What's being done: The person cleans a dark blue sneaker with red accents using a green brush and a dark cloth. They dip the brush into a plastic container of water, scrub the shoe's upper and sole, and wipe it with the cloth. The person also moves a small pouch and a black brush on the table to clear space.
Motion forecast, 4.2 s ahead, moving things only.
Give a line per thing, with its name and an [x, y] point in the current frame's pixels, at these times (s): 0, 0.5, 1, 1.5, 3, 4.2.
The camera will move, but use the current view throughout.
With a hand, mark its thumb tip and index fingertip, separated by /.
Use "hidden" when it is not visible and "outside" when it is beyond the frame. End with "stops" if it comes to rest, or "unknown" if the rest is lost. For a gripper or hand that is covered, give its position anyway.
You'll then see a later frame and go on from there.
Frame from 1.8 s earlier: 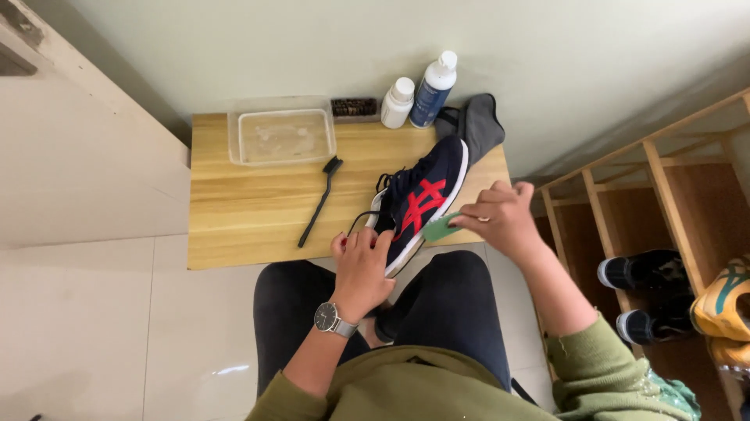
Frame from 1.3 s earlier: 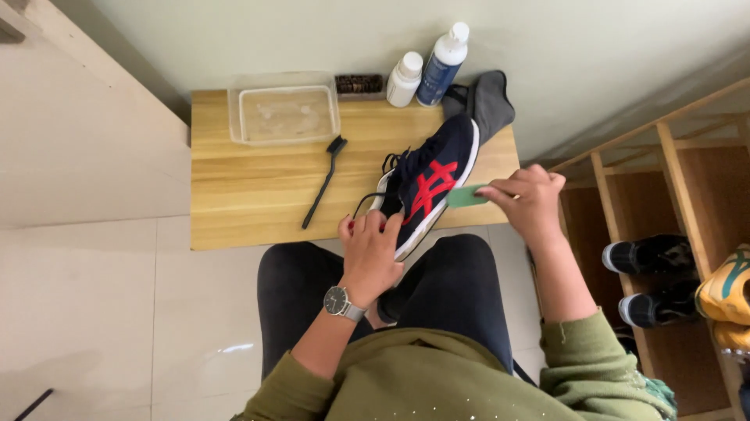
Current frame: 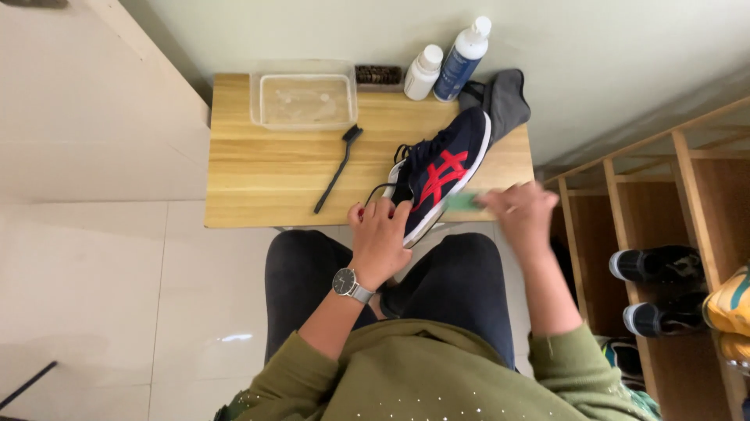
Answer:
green scrubbing brush: [466, 201] [447, 212] [455, 204] [441, 222] [469, 194] [461, 200]
right hand: [471, 201]/[483, 201] [454, 211]/[467, 210] [461, 202]/[475, 203] [450, 218]/[464, 211] [471, 197]/[486, 197] [468, 203]/[479, 204]

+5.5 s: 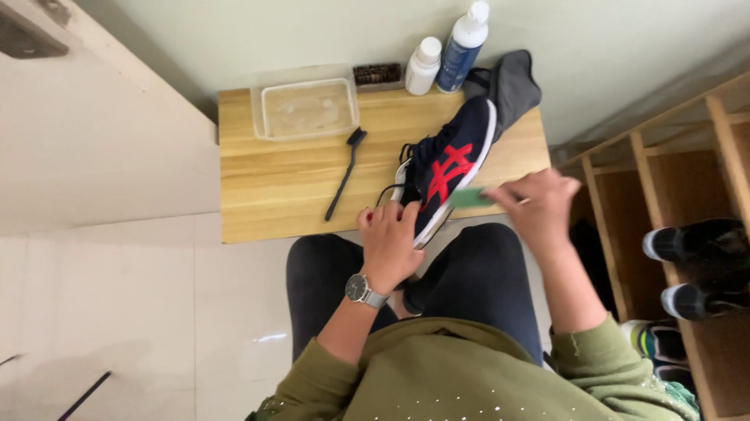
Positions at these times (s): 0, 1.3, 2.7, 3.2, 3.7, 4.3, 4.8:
green scrubbing brush: [471, 196] [498, 163] [462, 202] [488, 180] [457, 212] [465, 206] [500, 167]
right hand: [481, 196]/[499, 197] [500, 167]/[513, 166] [473, 202]/[486, 200] [496, 182]/[509, 182] [476, 200]/[488, 199] [480, 198]/[492, 195] [502, 173]/[514, 170]

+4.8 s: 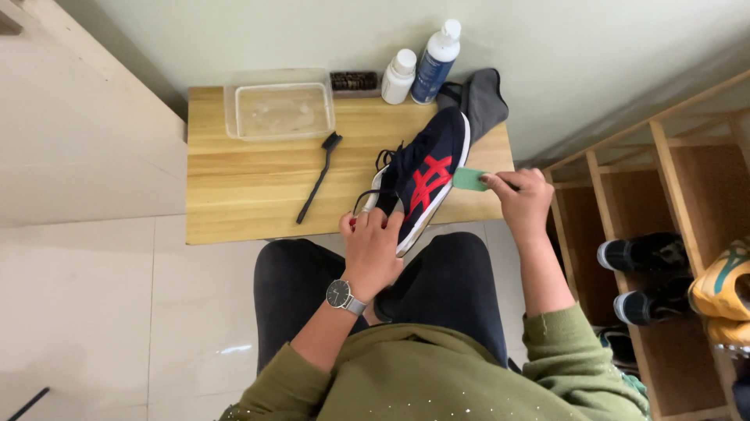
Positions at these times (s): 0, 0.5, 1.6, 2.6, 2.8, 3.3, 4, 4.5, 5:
green scrubbing brush: [472, 179] [421, 235] [468, 185] [472, 171] [458, 193] [481, 166] [452, 206] [434, 229] [421, 242]
right hand: [474, 185]/[485, 183] [437, 224]/[445, 221] [471, 193]/[482, 196] [477, 175]/[489, 176] [475, 189]/[486, 186] [486, 172]/[496, 170] [456, 212]/[464, 210] [447, 223]/[456, 220] [439, 229]/[448, 225]

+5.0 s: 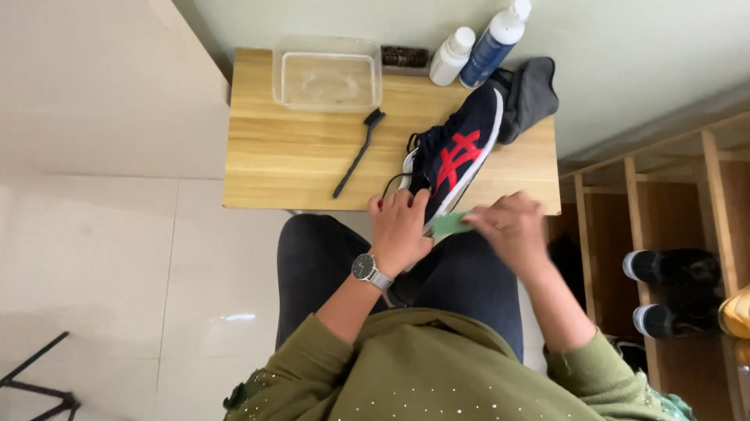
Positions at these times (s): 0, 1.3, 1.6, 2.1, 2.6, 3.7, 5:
green scrubbing brush: [451, 223] [455, 222] [455, 220] [474, 198] [483, 196] [478, 192] [522, 146]
right hand: [472, 212]/[482, 209] [474, 211]/[483, 210] [477, 206]/[485, 206] [486, 201]/[496, 200] [493, 197]/[504, 198] [495, 193]/[506, 191] [530, 155]/[535, 158]

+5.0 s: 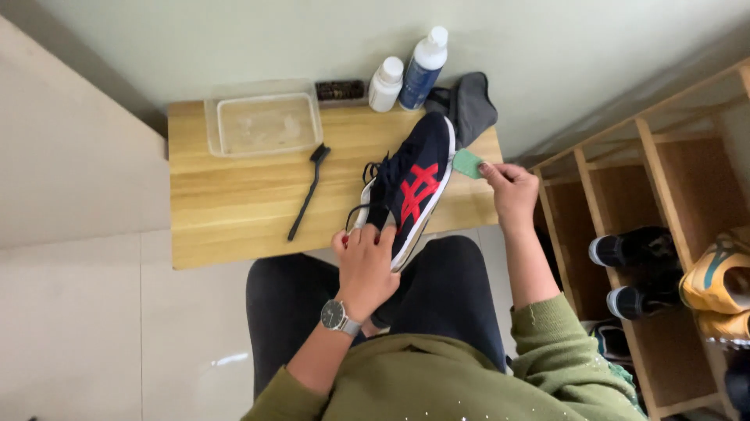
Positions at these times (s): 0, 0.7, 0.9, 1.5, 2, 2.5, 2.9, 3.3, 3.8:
dark blue sneaker with red stripes: [411, 188] [411, 206] [413, 209] [412, 206] [411, 206] [408, 198] [412, 200] [419, 201] [424, 203]
green scrubbing brush: [470, 165] [486, 181] [487, 186] [495, 158] [480, 178] [459, 189] [453, 204] [478, 192] [428, 232]
left hand: [387, 271]/[390, 232] [357, 271]/[372, 233] [356, 271]/[373, 235] [357, 272]/[374, 237] [358, 272]/[375, 234] [362, 271]/[374, 231] [366, 271]/[378, 231] [371, 278]/[383, 243] [373, 274]/[388, 244]
right hand: [479, 173]/[484, 175] [487, 182]/[496, 179] [492, 178]/[500, 175] [498, 159]/[504, 155] [490, 164]/[494, 158] [471, 178]/[477, 171] [470, 186]/[475, 180] [485, 192]/[494, 188] [454, 216]/[462, 217]

